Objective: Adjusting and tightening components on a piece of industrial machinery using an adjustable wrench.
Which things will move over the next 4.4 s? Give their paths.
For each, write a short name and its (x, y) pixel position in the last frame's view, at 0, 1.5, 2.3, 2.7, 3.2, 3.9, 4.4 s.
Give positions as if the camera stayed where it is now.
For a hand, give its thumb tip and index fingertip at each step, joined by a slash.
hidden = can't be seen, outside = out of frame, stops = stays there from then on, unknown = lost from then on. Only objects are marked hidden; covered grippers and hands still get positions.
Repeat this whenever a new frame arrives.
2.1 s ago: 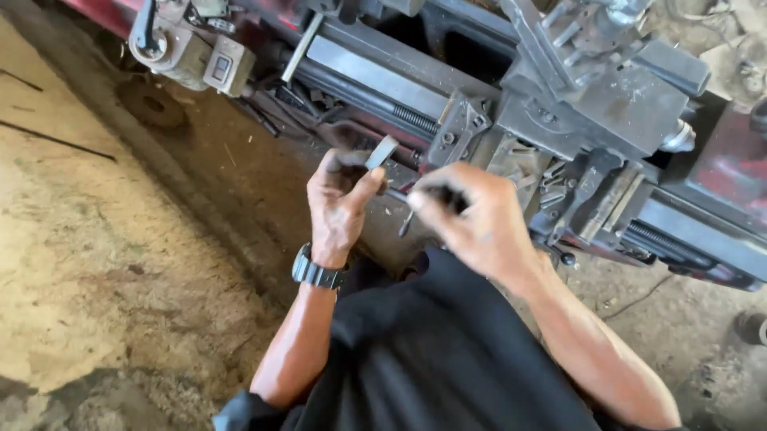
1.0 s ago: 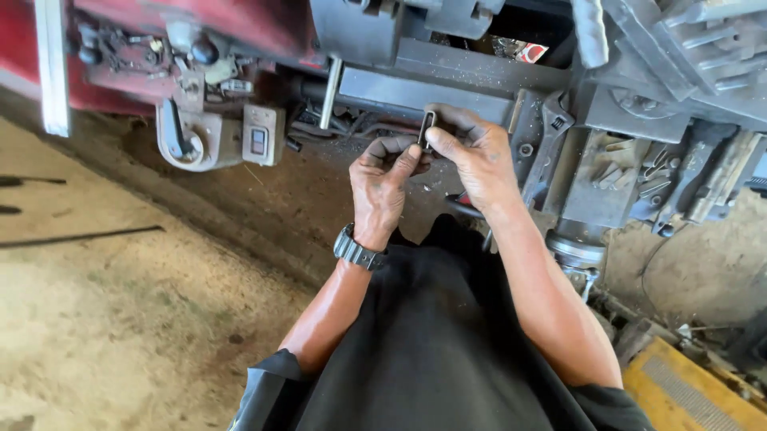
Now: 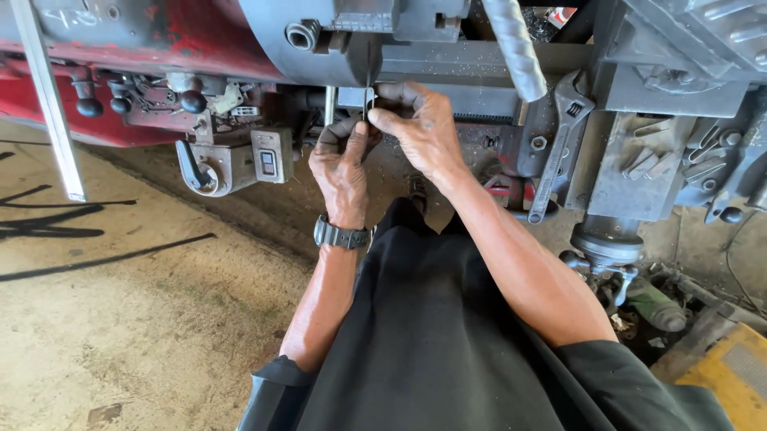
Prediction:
small U-shaped metal clip: (367, 103) (612, 189) (629, 239) (635, 253) (631, 254) hidden hidden
lathe cross-slide crank handle: (599, 269) (599, 269) (603, 275) (584, 271) (559, 269) hidden hidden
left hand: (364, 124)/(362, 123) (593, 179)/(595, 177) (619, 236)/(613, 233) (624, 249)/(618, 247) (624, 249)/(615, 246) (630, 144)/(620, 130) (634, 185)/(634, 168)
right hand: (369, 118)/(380, 95) (617, 195)/(630, 176) (633, 302)/(659, 286) (624, 290)/(621, 290) (575, 267)/(573, 266) (668, 205)/(708, 187) (639, 189)/(682, 147)

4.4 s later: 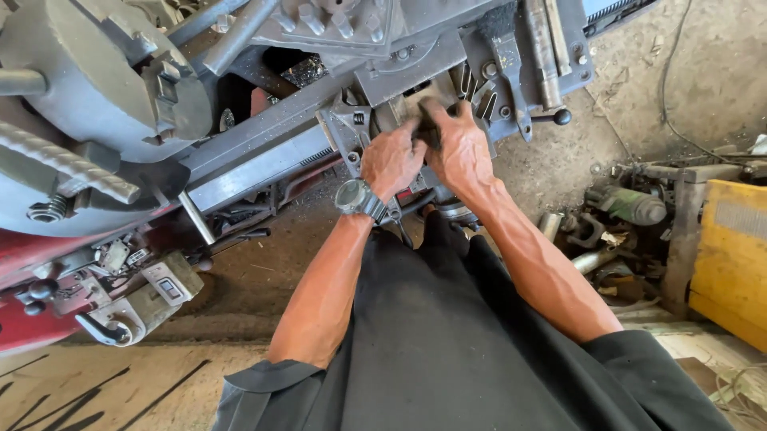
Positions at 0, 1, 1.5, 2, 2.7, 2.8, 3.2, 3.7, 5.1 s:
small U-shaped metal clip: hidden (386, 151) (375, 143) (317, 112) (299, 129) (289, 133) (234, 145) (225, 163) (422, 208)
left hand: (422, 145)/(422, 129) (380, 155)/(381, 153) (365, 151)/(371, 151) (316, 132)/(322, 119) (297, 146)/(298, 134) (289, 151)/(290, 139) (244, 177)/(240, 163) (208, 182)/(207, 169) (414, 228)/(411, 211)

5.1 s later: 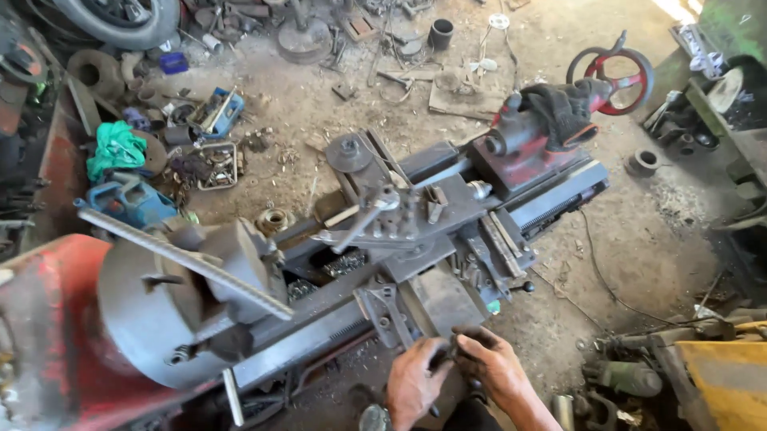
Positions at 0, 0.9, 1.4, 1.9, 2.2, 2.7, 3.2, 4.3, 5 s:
small U-shaped metal clip: (454, 345) (564, 327) hidden hidden hidden hidden hidden hidden hidden
bunch of bent metal clips: (470, 273) (470, 273) (470, 273) (475, 269) (480, 269) (476, 267) (439, 311) (427, 313) (424, 311)
left hand: (451, 361)/(448, 346) (551, 345)/(534, 333) (492, 326)/(482, 322) (458, 265)/(456, 262) (467, 270)/(462, 264) (470, 284)/(460, 267) (413, 298)/(425, 301) (412, 298)/(427, 294) (407, 299)/(424, 289)
right hand: (462, 337)/(456, 330) (560, 316)/(557, 314) (499, 284)/(498, 272) (480, 281)/(468, 260) (481, 279)/(471, 266) (476, 275)/(471, 260) (441, 311)/(437, 293) (455, 268)/(462, 259) (459, 263)/(461, 261)

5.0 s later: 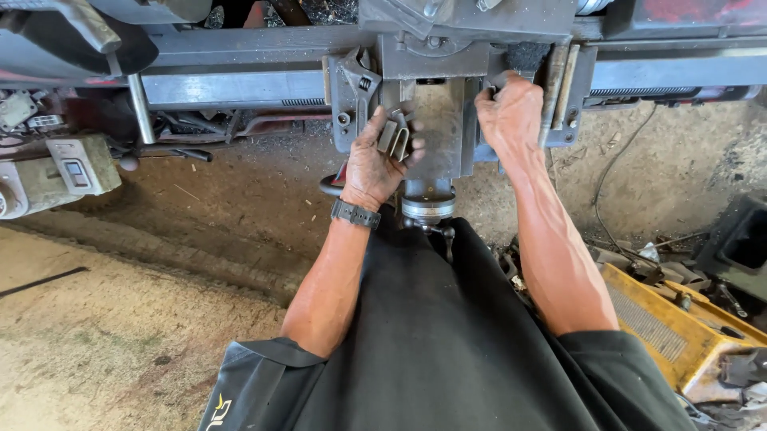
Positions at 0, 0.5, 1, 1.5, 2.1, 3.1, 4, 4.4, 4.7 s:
bunch of bent metal clips: (395, 136) (396, 136) (407, 134) (384, 138) (523, 168) outside outside outside hidden
left hand: (381, 110)/(411, 108) (375, 111)/(404, 111) (392, 108)/(417, 107) (359, 115)/(401, 112) (523, 140)/(537, 142) outside outside unknown
right hand: (480, 94)/(485, 93) (456, 117)/(446, 108) (487, 20)/(496, 5) outside (627, 161)/(591, 160) outside outside unknown

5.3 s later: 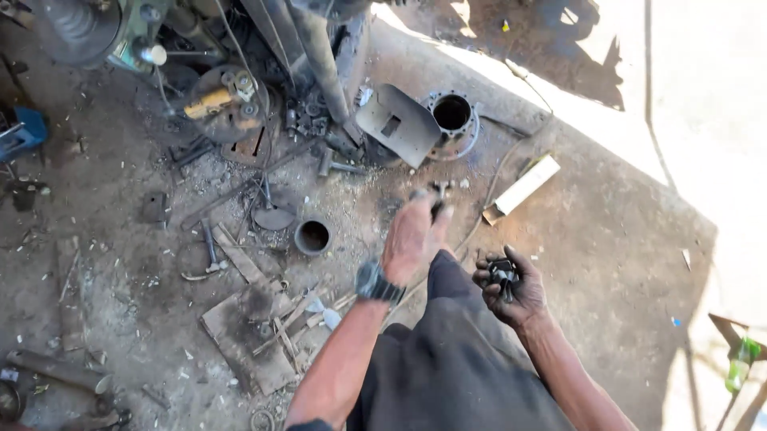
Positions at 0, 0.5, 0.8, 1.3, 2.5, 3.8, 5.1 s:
bunch of bent metal clips: (503, 275) (516, 88) (538, 86) (532, 124) (502, 48) (516, 26) (466, 13)
bench vise handle: hidden hidden hidden hidden outside outside (407, 0)
left hand: (450, 197)/(445, 204) outside outside outside outside/(395, 12) outside (318, 136)/(322, 153)
right hand: (505, 245)/(492, 255) (522, 72)/(508, 78) (549, 73)/(535, 77) (548, 106)/(533, 109) (513, 29)/(495, 33) (522, 6)/(504, 13) outside/(452, 12)

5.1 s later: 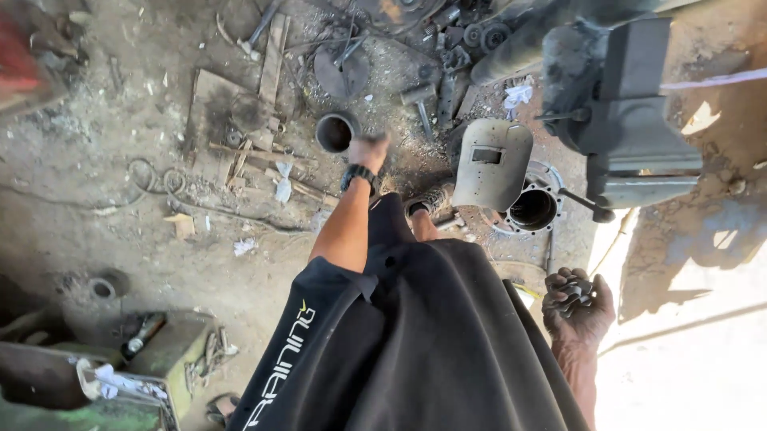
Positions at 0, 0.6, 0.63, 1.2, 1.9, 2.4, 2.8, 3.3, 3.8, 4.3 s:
bunch of bent metal clips: (576, 295) (414, 218) (397, 213) (101, 194) outside outside outside outside outside outside
left hand: (393, 141)/(382, 151) (287, 248)/(290, 241) (282, 254)/(286, 246) (150, 314)/(157, 306) outside outside outside outside outside outside
right hand: (596, 278)/(575, 274) (413, 193)/(402, 199) (397, 189)/(385, 196) (72, 171)/(81, 188) outside outside outside outside outside outside

